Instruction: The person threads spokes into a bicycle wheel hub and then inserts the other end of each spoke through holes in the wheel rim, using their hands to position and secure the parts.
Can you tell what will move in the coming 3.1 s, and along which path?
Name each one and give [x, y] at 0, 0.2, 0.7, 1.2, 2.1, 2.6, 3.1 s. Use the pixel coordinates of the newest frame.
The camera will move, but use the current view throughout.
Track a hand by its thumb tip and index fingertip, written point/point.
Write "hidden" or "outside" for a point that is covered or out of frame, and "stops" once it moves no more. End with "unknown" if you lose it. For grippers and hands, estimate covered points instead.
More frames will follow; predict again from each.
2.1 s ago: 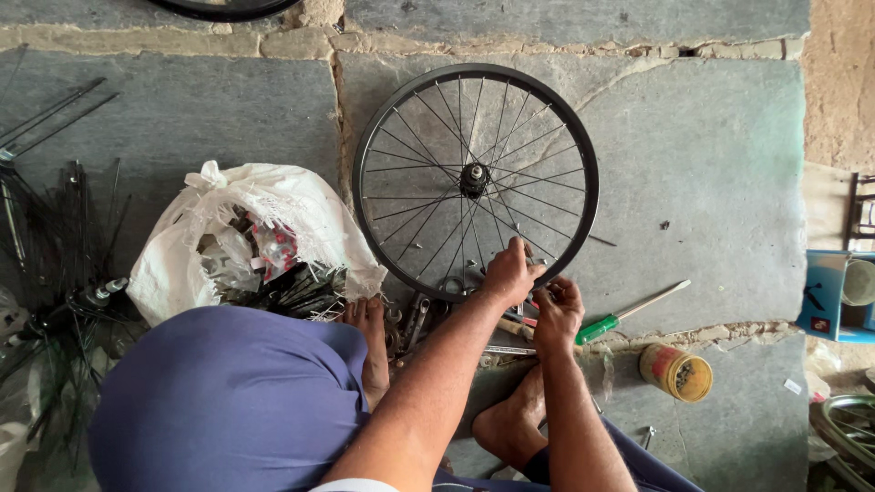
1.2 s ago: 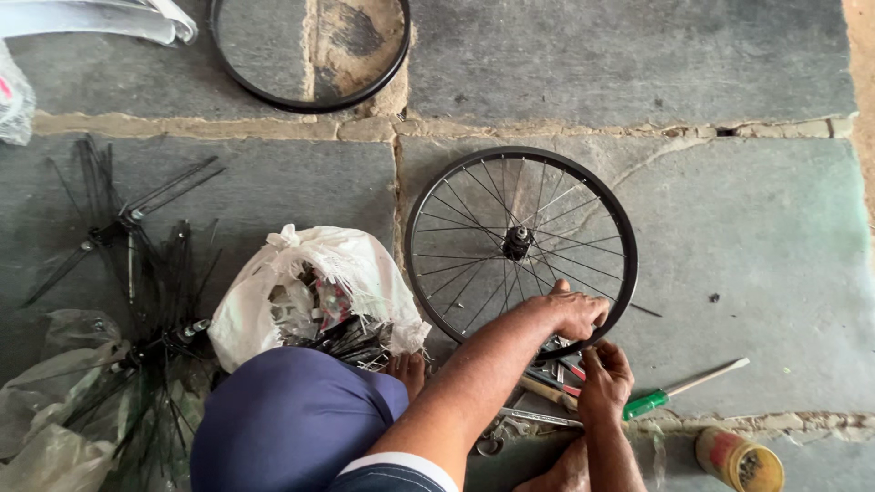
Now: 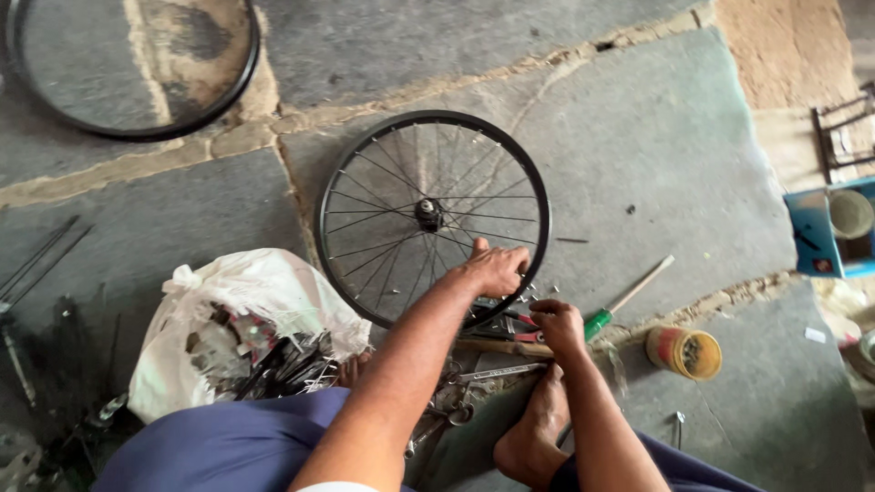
spoked bicycle wheel: [432, 219] [432, 218] [434, 220] [450, 225] [465, 239] [497, 238] [483, 244]
left hand: [522, 286]/[523, 272] [520, 290]/[520, 275] [514, 284]/[520, 276] [527, 284]/[536, 269] [436, 222]/[431, 216] [452, 225]/[450, 211] [443, 221]/[438, 236]
right hand: [536, 316]/[533, 307] [538, 309]/[534, 301] [551, 309]/[544, 294] [553, 300]/[557, 285] [500, 240]/[498, 224] [528, 237]/[516, 226] [505, 240]/[493, 243]

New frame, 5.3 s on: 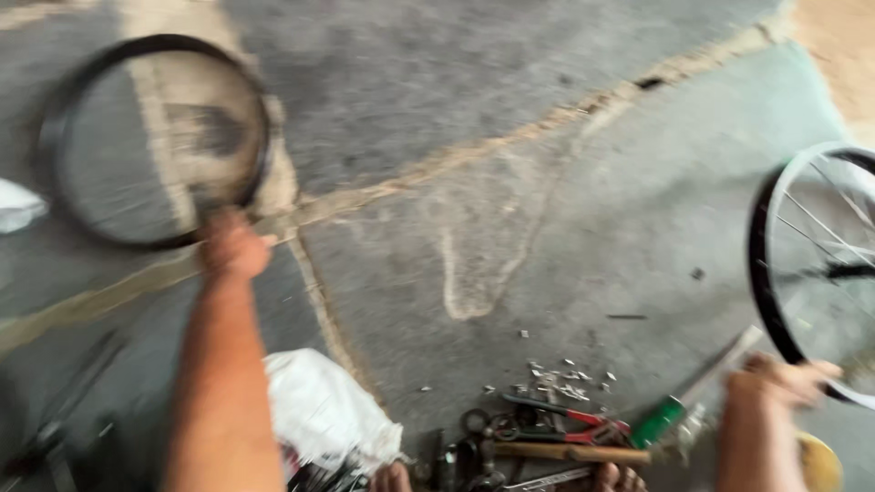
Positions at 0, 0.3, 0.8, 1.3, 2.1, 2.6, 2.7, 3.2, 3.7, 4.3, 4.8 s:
spoked bicycle wheel: [845, 273] outside stops
empty black wheel rim: [157, 142] [253, 148] [216, 161] outside outside outside outside outside outside [473, 418] [473, 417]
pile of silver spoke nipples: [561, 379] [561, 379] [561, 379] [561, 379] [561, 379] [561, 379] [561, 379] [561, 379] [561, 379] [561, 379] [564, 431]
left hand: [273, 236]/[229, 205] [290, 229]/[269, 214] [248, 188]/[215, 185] [362, 355]/[355, 357] [612, 460]/[568, 393] [594, 450]/[559, 416] [589, 451]/[556, 413] [587, 445]/[560, 408] [532, 384]/[505, 369] [521, 463]/[500, 413] [519, 462]/[503, 407]
right hand: [849, 355]/[857, 361] [579, 322]/[604, 313] [549, 323]/[574, 305] [478, 451]/[478, 407] outside/[498, 481] outside/[503, 463] outside/[498, 466] outside/[499, 460] [513, 443]/[512, 432] [461, 433]/[447, 421] [550, 429]/[533, 419]

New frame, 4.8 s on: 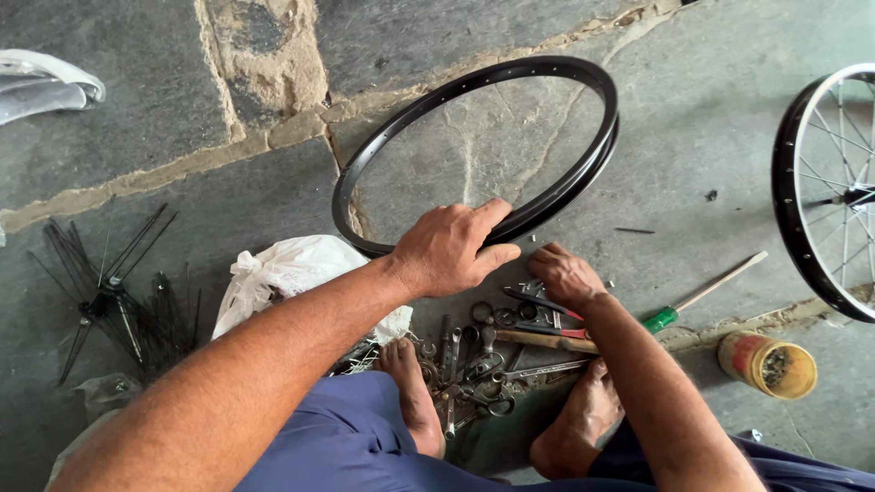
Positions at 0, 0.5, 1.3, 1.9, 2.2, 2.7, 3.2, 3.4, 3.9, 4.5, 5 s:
empty black wheel rim: [476, 160] [501, 177] [487, 178] [479, 175] [469, 186] [502, 174] stops
hub with loose black spokes: [100, 303] [100, 303] [100, 303] [100, 303] [100, 303] [100, 303] [100, 299] [105, 294] [154, 279] [144, 271] [7, 212]
pile of silver spoke nipples: [561, 283] [599, 283] [585, 281] [612, 296] [642, 291] stops
left hand: [516, 251]/[505, 211] [555, 277]/[542, 258] [540, 281]/[532, 270] [505, 272]/[510, 268] [501, 288]/[502, 264] [274, 90]/[253, 57] [118, 300]/[98, 326] [134, 281]/[91, 318] [192, 270]/[109, 278] [177, 272]/[112, 272] [100, 217]/outside
right hand: [548, 279]/[532, 271] [536, 288]/[532, 287] [525, 302]/[525, 297] [597, 286]/[586, 280] [659, 226]/[650, 212] [568, 229]/[566, 213] [440, 311]/[441, 302] [434, 336]/[437, 328] [455, 372]/[459, 361] [620, 298]/[631, 287] [692, 252]/[678, 194]

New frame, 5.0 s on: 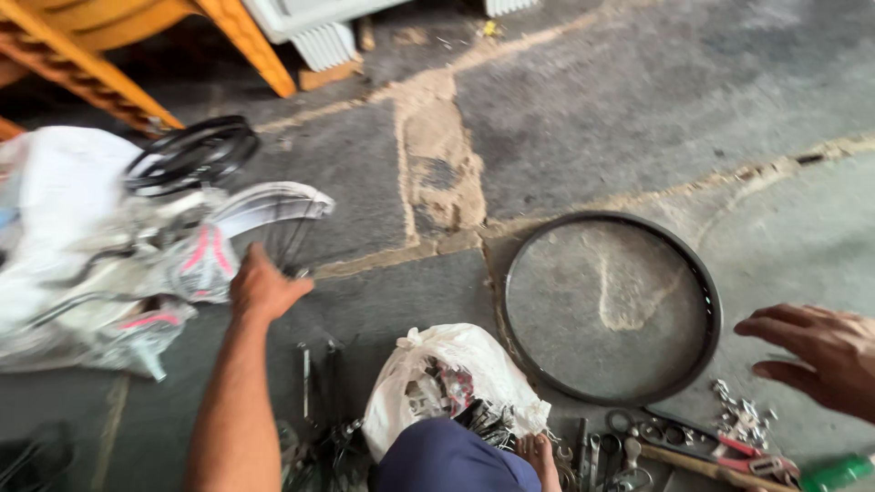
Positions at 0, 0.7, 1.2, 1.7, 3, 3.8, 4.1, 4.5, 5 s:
hub with loose black spokes: [280, 267] [623, 278] [681, 297] [739, 294] [771, 323] [819, 336] [799, 337] [813, 334] [821, 333]
left hand: [309, 284]/[251, 242] [627, 278]/[559, 180] [693, 266]/[605, 230] [754, 270]/[682, 247] [629, 318]/[652, 332] [773, 348]/[761, 337] [765, 338]/[753, 335] [718, 315]/[716, 321] [778, 339]/[772, 304]
right hand: [752, 368]/[732, 323] [627, 372]/[644, 276] [643, 335]/[637, 278] [752, 343]/[698, 314] [850, 360]/[823, 347] outside outside outside outside

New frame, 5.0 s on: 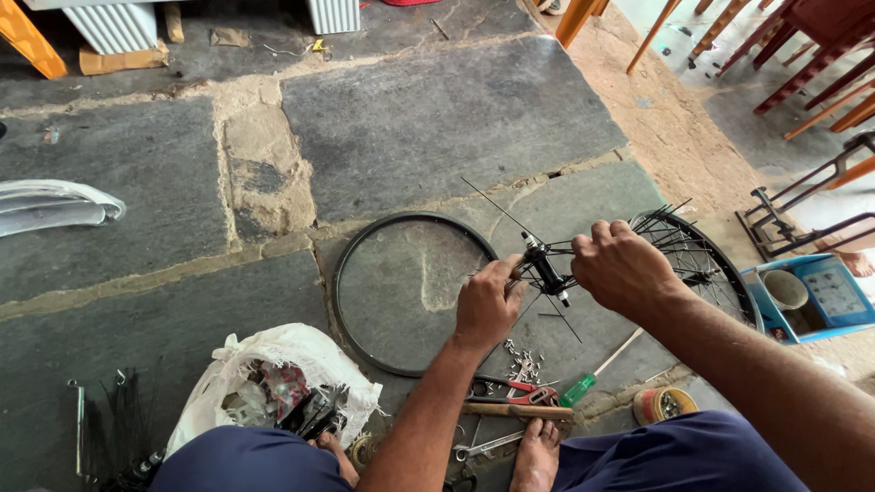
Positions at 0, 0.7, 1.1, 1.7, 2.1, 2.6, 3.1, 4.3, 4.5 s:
hub with loose black spokes: [544, 268] [543, 254] [533, 258] [539, 255] [536, 272] [510, 303] [472, 242] [454, 216] [461, 227]
left hand: [525, 282]/[520, 258] [519, 308]/[518, 300] [506, 303]/[505, 306] [541, 324]/[533, 327] [533, 281]/[513, 248] [521, 266]/[520, 241] [492, 189]/[478, 196] [447, 158]/[441, 166] [462, 167]/[458, 177]
right hand: [590, 268]/[605, 267] [598, 267]/[601, 252] [587, 256]/[598, 258] [594, 256]/[598, 251] [581, 267]/[589, 258] [507, 285]/[499, 268] [504, 287]/[494, 207] [460, 267]/[481, 252] [446, 269]/[459, 255]

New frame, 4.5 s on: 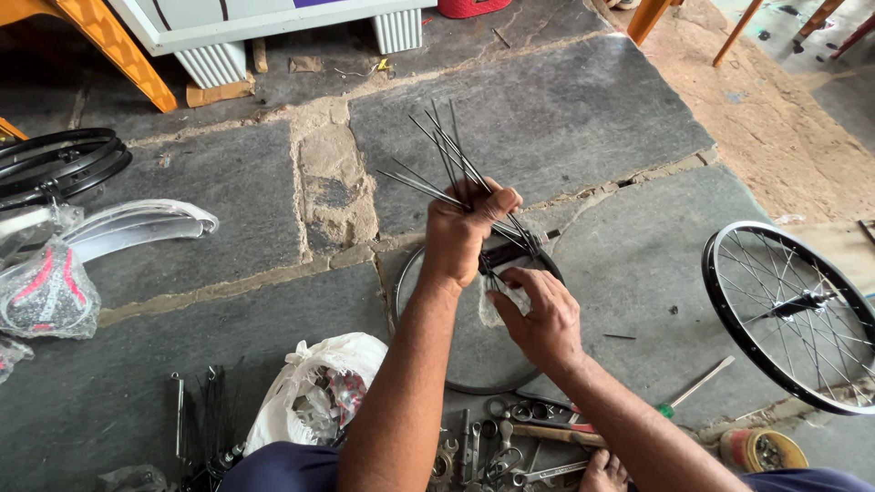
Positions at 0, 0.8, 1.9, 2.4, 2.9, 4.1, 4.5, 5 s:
hub with loose black spokes: [509, 251] [497, 269] [500, 274] [489, 274] [515, 272] [501, 317] [502, 286] [466, 331]
left hand: [507, 192]/[504, 202] [515, 214]/[520, 224] [497, 194]/[494, 207] [487, 195]/[480, 204] [480, 208]/[471, 215] [517, 217]/[515, 252] [501, 167]/[498, 178] [449, 245]/[445, 266]
right hand: [495, 293]/[508, 279] [575, 286]/[561, 289] [502, 353]/[478, 326] [495, 340]/[492, 346] [574, 259]/[554, 258] [528, 339]/[522, 256] [480, 319]/[485, 270] [482, 384]/[486, 385]

